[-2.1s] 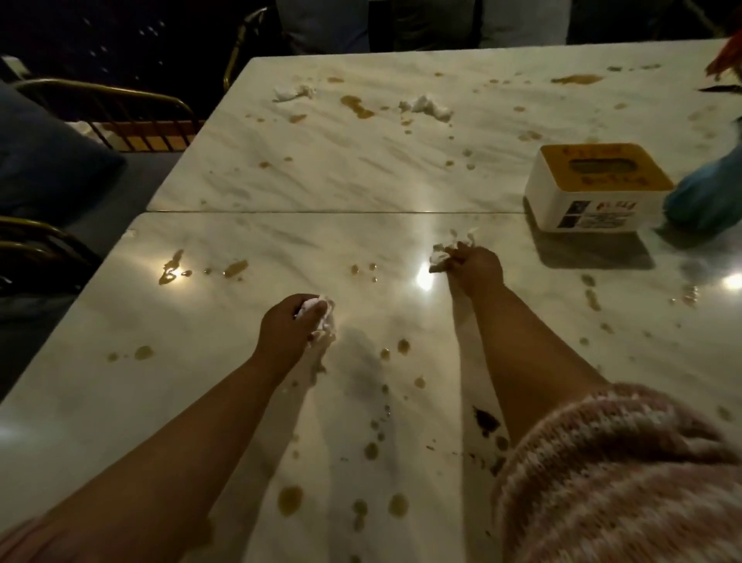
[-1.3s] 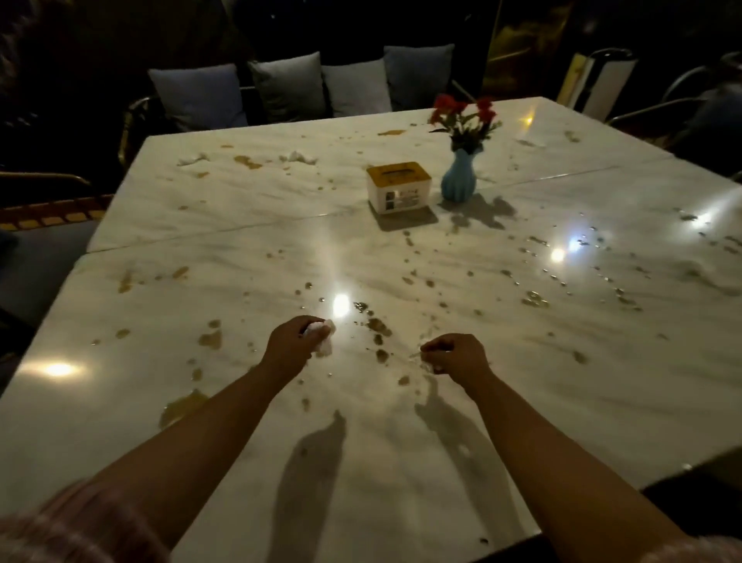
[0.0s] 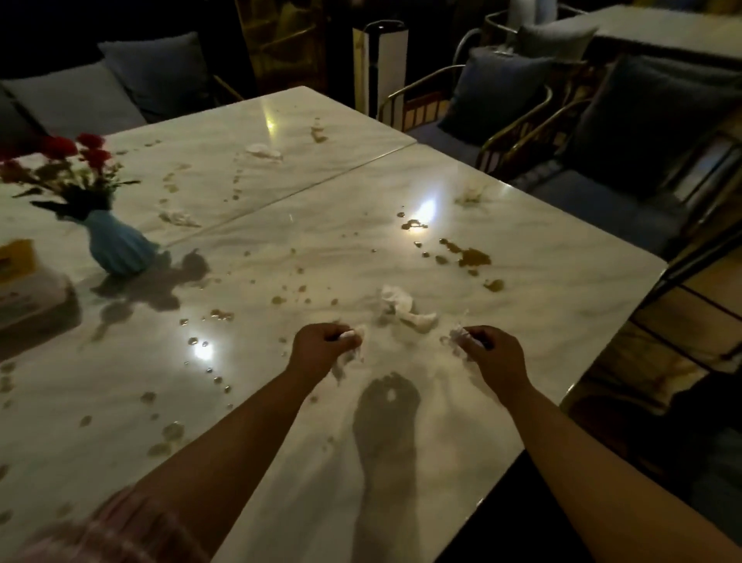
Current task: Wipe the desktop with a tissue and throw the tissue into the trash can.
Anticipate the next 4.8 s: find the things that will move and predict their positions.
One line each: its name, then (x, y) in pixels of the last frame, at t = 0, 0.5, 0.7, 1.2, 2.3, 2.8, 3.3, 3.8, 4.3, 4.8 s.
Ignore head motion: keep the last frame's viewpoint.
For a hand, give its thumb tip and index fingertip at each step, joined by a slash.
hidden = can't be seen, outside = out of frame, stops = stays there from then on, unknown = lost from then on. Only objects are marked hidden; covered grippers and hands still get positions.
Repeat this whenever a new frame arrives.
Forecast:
crumpled white tissue: (349, 346) (411, 302) (416, 294) (418, 225) (547, 224) outside outside outside hidden hidden
crumpled white tissue: (460, 341) (521, 288) (511, 278) (477, 189) (610, 227) outside outside outside hidden hidden
twisted white tissue: (406, 308) (421, 319) (428, 310) (426, 237) (551, 237) outside outside outside hidden hidden
small crumpled tissue: (470, 196) (470, 196) (470, 196) (465, 201) (591, 240) outside outside outside hidden hidden
left hand: (360, 338)/(361, 338) (422, 308)/(413, 302) (423, 295)/(418, 297) (424, 223)/(418, 222) (550, 222)/(549, 223) outside outside outside outside (706, 247)/(689, 248)
right hand: (456, 334)/(456, 339) (518, 285)/(515, 285) (515, 278)/(511, 268) (482, 187)/(482, 184) (617, 225)/(612, 225) outside outside outside outside (734, 257)/(721, 258)

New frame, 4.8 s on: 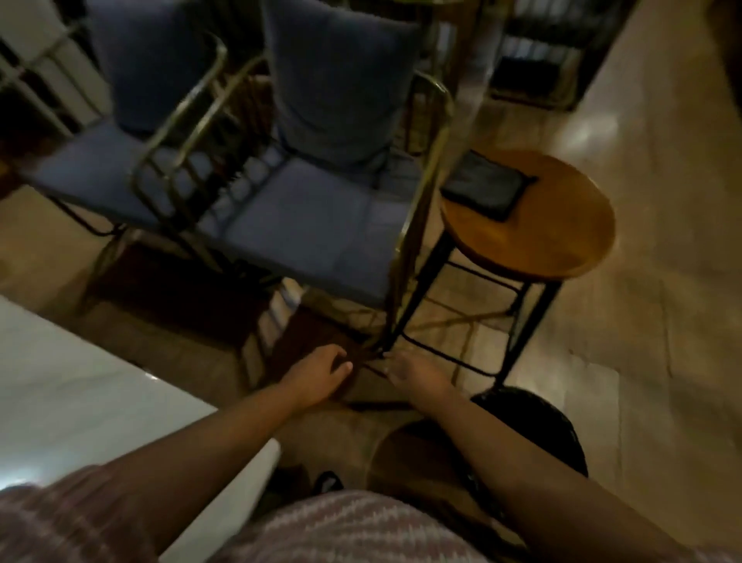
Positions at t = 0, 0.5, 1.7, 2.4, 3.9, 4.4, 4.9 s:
left hand: (350, 361)/(344, 351) (144, 312)/(125, 298) outside outside outside outside outside
right hand: (385, 367)/(383, 355) (187, 288)/(173, 272) outside outside outside outside outside

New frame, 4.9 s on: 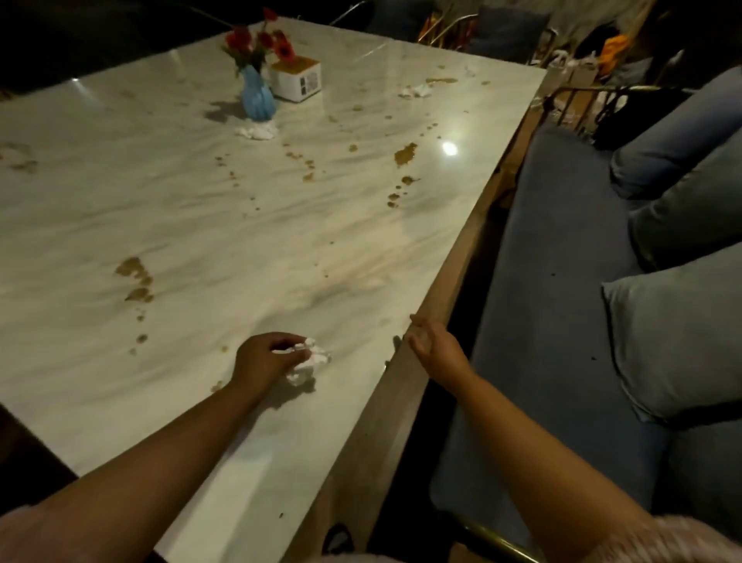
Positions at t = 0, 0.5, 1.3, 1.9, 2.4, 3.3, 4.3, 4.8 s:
crumpled white tissue: (305, 361) (271, 308) (273, 212) (258, 176) (273, 168) (381, 123) (424, 91) (421, 96)
crumpled white tissue: (257, 131) (257, 131) (257, 131) (253, 130) (294, 144) (430, 118) (477, 60) (464, 73)
left hand: (308, 353)/(307, 343) (271, 297)/(268, 291) (274, 196)/(266, 194) (256, 161)/(247, 160) (272, 151)/(265, 151) (387, 109)/(380, 107) (430, 79)/(425, 80) (427, 86)/(425, 83)
right hand: (408, 335)/(412, 315) (366, 269)/(363, 252) (340, 170)/(333, 164) (259, 126)/(251, 119) (295, 136)/(292, 137) (441, 106)/(440, 102) (480, 49)/(480, 44) (471, 67)/(469, 67)

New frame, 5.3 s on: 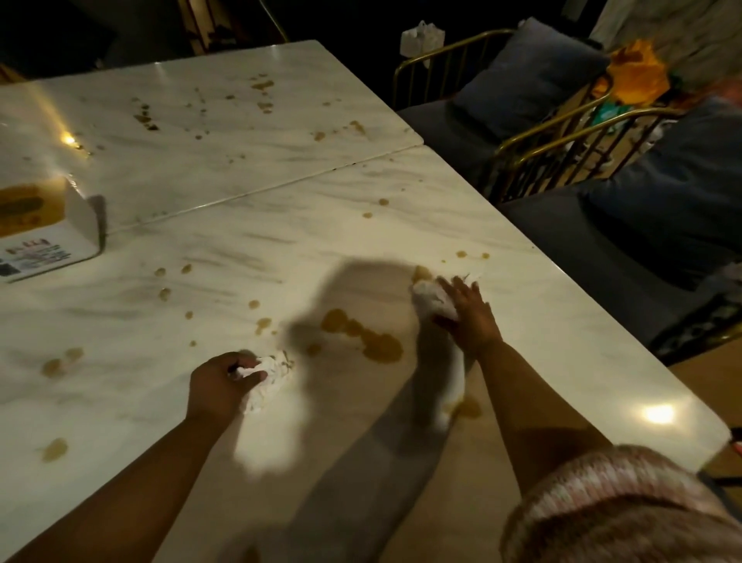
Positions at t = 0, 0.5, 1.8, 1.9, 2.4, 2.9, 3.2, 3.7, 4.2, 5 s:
crumpled white tissue: (264, 375) (240, 416) outside outside hidden hidden hidden hidden hidden outside
crumpled white tissue: (436, 298) (380, 372) outside outside hidden hidden hidden hidden hidden hidden
crumpled white tissue: (267, 377) (253, 412) outside outside outside outside hidden hidden hidden outside
small crumpled tissue: (441, 296) (374, 377) outside hidden hidden hidden hidden hidden hidden hidden
left hand: (260, 381)/(254, 371) (237, 403)/(228, 399) outside outside unknown
right hand: (434, 317)/(442, 280) (389, 335)/(399, 366) outside outside outside outside unknown

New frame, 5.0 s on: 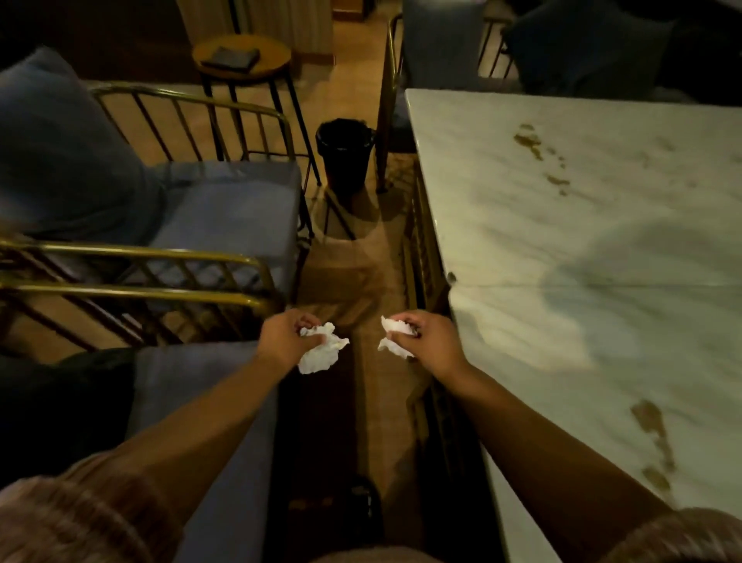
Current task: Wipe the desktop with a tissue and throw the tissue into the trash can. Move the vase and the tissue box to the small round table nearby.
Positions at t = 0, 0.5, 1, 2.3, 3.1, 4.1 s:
crumpled white tissue: (321, 347) (321, 206) (333, 110) (343, 116) hidden hidden
crumpled white tissue: (397, 337) (373, 195) (369, 109) (355, 116) hidden hidden
crumpled white tissue: (322, 351) (321, 208) (333, 111) (343, 116) hidden hidden
small crumpled tissue: (397, 337) (373, 195) (369, 109) (355, 116) hidden hidden
left hand: (322, 336)/(314, 325) (321, 202)/(317, 195) (332, 103)/(329, 102) (339, 111)/(336, 112) (373, 53)/(373, 56) (551, 75)/(564, 80)
right hand: (390, 332)/(391, 318) (369, 194)/(371, 188) (367, 105)/(368, 105) (356, 113)/(357, 116) (383, 53)/(387, 57) (551, 87)/(573, 89)

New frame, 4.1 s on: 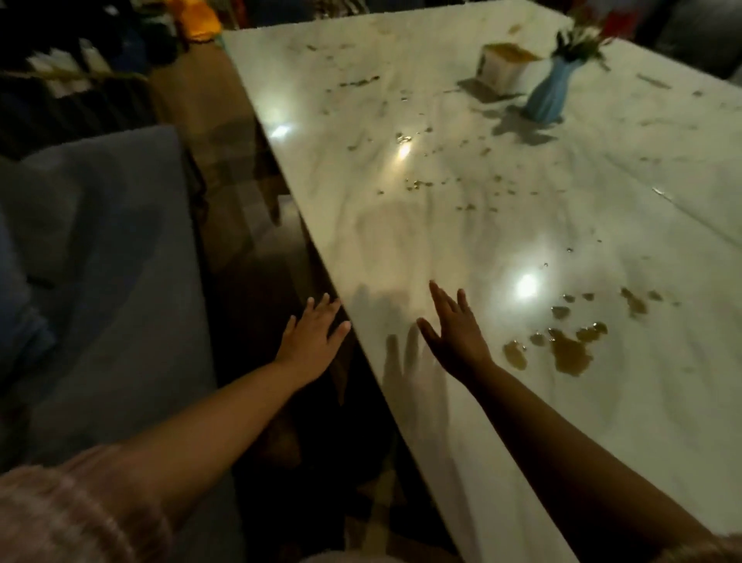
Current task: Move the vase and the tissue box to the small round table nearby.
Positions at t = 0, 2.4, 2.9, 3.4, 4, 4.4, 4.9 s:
blue vase with red flowers: (550, 92) hidden (480, 94) (459, 168) (537, 358) outside hidden
left hand: (345, 321)/(338, 296) (461, 131)/(476, 123) (447, 105)/(464, 99) (439, 157)/(462, 149) (505, 303)/(548, 305) outside outside

